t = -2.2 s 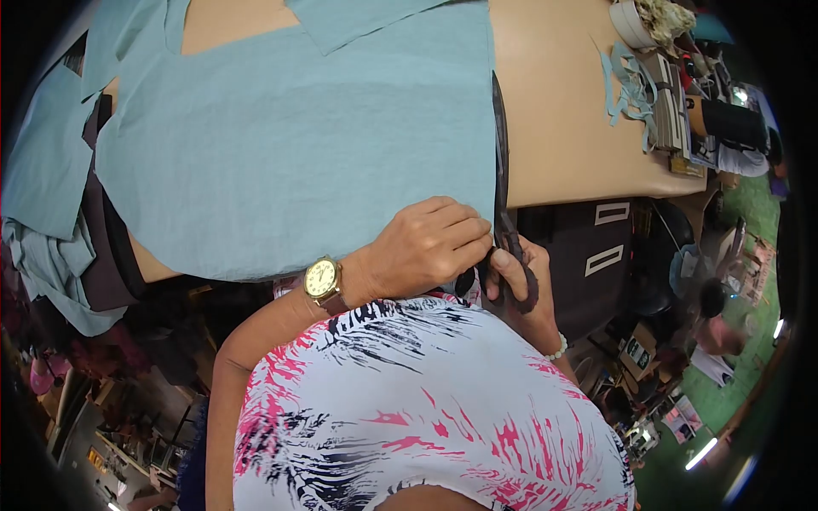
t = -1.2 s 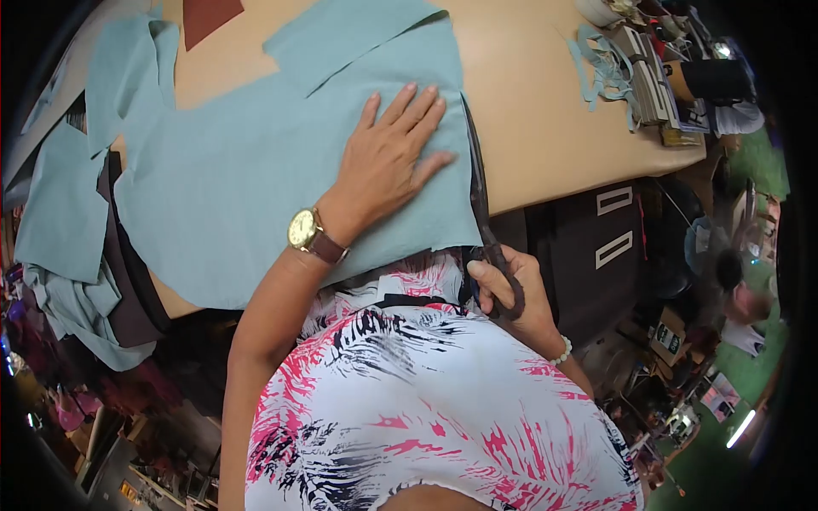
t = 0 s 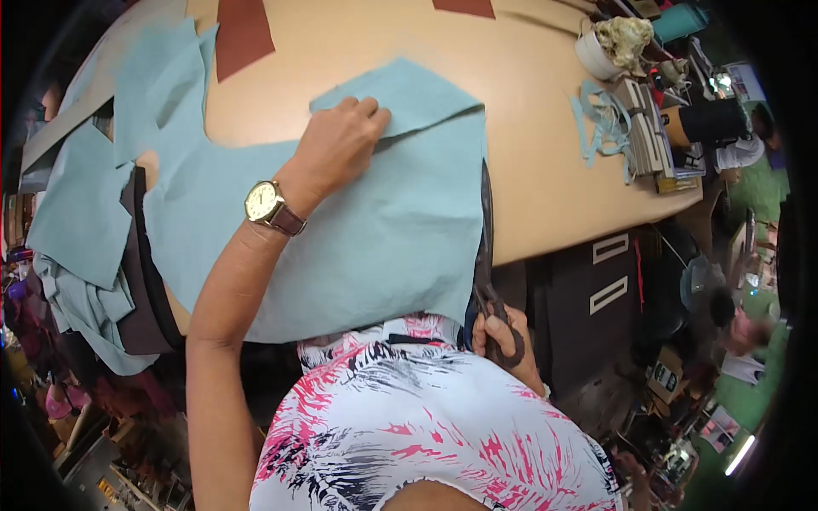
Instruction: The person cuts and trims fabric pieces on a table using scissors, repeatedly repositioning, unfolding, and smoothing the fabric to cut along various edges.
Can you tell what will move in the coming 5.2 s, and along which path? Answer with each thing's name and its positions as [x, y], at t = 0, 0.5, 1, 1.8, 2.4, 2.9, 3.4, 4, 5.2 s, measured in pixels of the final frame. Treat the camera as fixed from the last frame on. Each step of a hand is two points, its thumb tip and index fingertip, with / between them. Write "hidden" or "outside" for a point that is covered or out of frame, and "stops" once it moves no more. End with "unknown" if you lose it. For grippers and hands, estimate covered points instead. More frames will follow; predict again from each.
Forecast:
light blue U-shaped fabric piece: [326, 230] [344, 215] [323, 242] [308, 249] [308, 244] [311, 245] [313, 244] stops
left hand: [366, 138]/[375, 121] outside [410, 199]/[397, 129] [440, 238]/[449, 202] [440, 241]/[449, 203] [439, 241]/[449, 205] [438, 235]/[446, 199] [430, 243]/[445, 214] [434, 257]/[449, 233]
right hand: [484, 319]/[483, 331] [488, 321]/[488, 334] [489, 320]/[491, 332] [494, 342]/[494, 342] [500, 324]/[494, 331] [494, 325]/[497, 334] [486, 331]/[492, 336] [485, 317]/[483, 323] [480, 312]/[478, 322]

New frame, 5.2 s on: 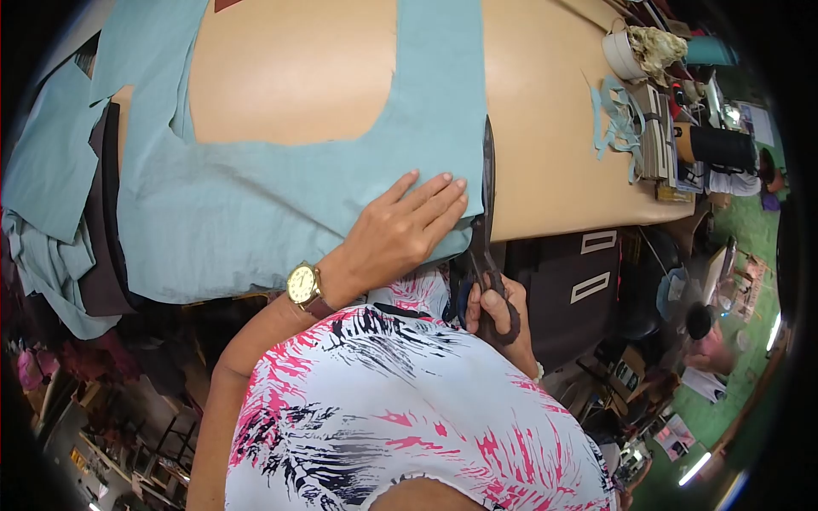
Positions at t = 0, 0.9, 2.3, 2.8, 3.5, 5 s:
large black tailor's scissors: [482, 236] [481, 246] [487, 234] [490, 221] [486, 230] [436, 214]
light blue U-shaped fabric piece: [307, 198] [312, 205] [308, 211] [308, 218] [292, 210] [297, 239]
left hand: [437, 223]/[458, 199] [434, 233]/[461, 210] [430, 253]/[455, 231] [427, 265]/[450, 246] [436, 178]/[430, 142] [372, 112]/[339, 33]
right hand: [483, 290]/[475, 300] [467, 294]/[468, 303] [480, 273]/[470, 289] [486, 255]/[476, 275] [471, 262]/[463, 272] [433, 301]/[435, 286]

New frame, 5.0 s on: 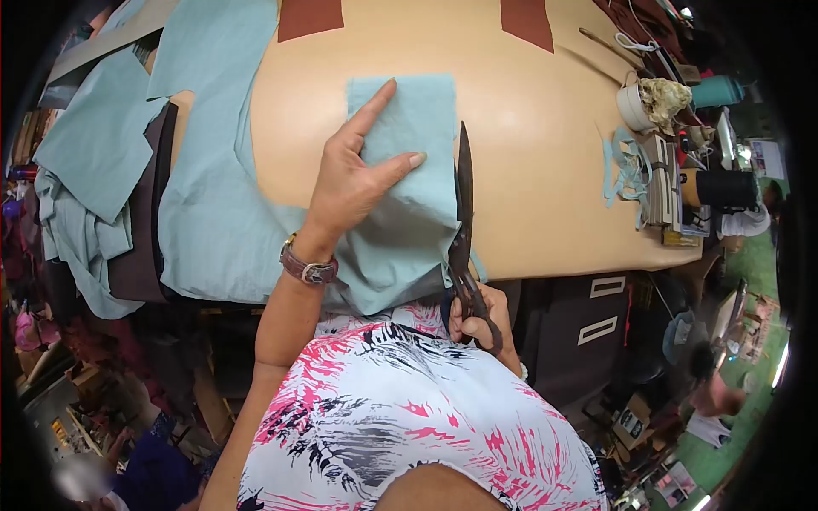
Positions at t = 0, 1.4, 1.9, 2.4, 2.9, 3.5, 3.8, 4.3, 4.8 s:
large black tailor's scissors: [461, 249] [458, 248] [451, 242] [452, 238] [451, 241] [460, 236] [468, 225] stops
light blue U-shaped fabric piece: [345, 255] [350, 254] [296, 232] [287, 230] [289, 232] [289, 237] [290, 241] [295, 241] [298, 239]
left hand: [419, 158]/[397, 87] [425, 181]/[404, 103] [411, 157]/[392, 100] [405, 161]/[381, 82] [401, 160]/[377, 85] [406, 184]/[390, 99] [414, 198]/[399, 111] [415, 201]/[401, 114] [416, 201]/[404, 116]
right hand: [453, 323]/[455, 312] [440, 312]/[448, 310] [429, 309]/[444, 312] [433, 306]/[441, 302] [428, 303]/[439, 302] [435, 307]/[439, 293] [437, 294]/[442, 281] [437, 293]/[444, 284] [433, 290]/[447, 291]

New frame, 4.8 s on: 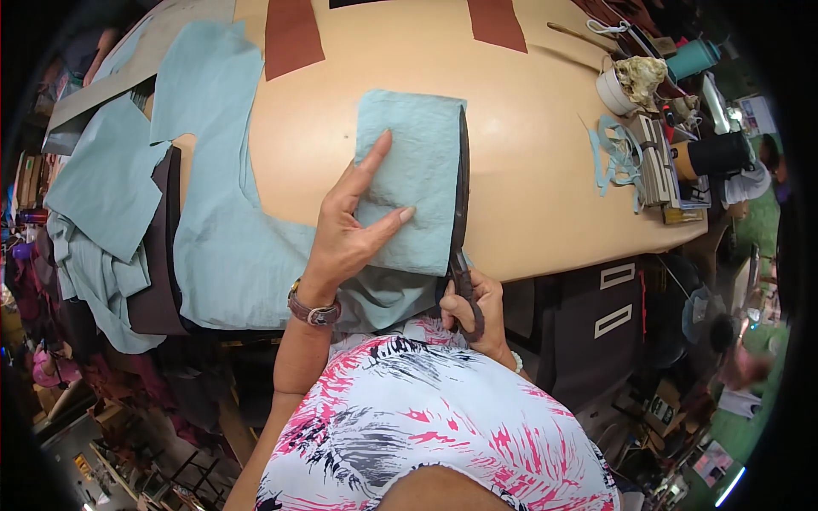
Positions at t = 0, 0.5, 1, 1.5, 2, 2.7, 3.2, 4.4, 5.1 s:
large black tailor's scissors: [458, 236] [451, 136] [501, 112] [520, 121] [520, 121] [520, 121] [520, 121] [514, 115] [517, 265]
light blue U-shaped fabric piece: [304, 262] [354, 257] [332, 245] [329, 251] [350, 247] [323, 269] [332, 256] [246, 170] [258, 177]
thin light blue fabric strip: [471, 264] [471, 264] [471, 264] [428, 129] [698, 81] hidden hidden hidden hidden
left hand: [408, 215]/[387, 138] [386, 107]/[365, 34] [289, 108]/[288, 75] [294, 117]/[306, 81] [311, 118]/[323, 83] [259, 165]/[211, 140] [195, 201]/[188, 191] [251, 191]/[229, 155] [447, 206]/[464, 186]
right hand: [435, 297]/[450, 297] [422, 189]/[438, 200] [495, 164]/[521, 173] [450, 156]/[450, 139] [704, 82]/[692, 74] [394, 76]/[391, 57] [524, 85]/[515, 63] [507, 161]/[519, 133] [508, 333]/[522, 329]

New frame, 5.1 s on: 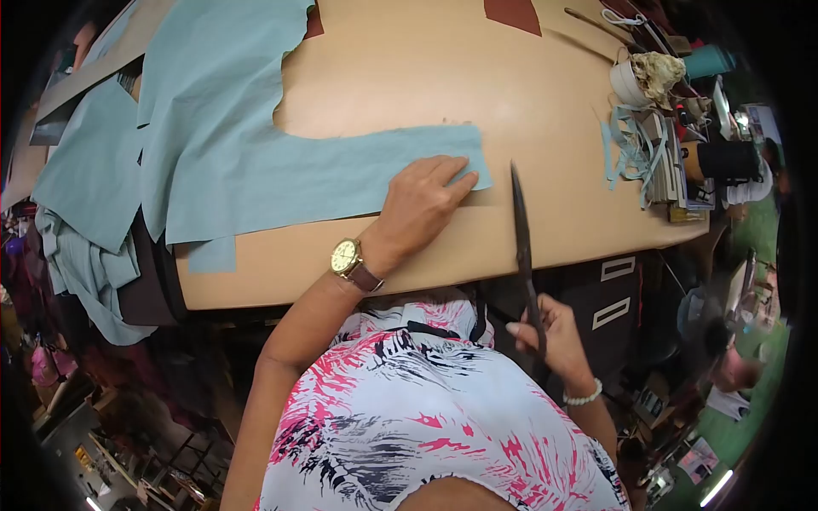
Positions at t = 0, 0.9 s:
large black tailor's scissors: [524, 258] [491, 273]
left hand: [454, 194]/[473, 173] [464, 205]/[474, 193]
right hand: [512, 327]/[525, 323] [473, 334]/[491, 334]

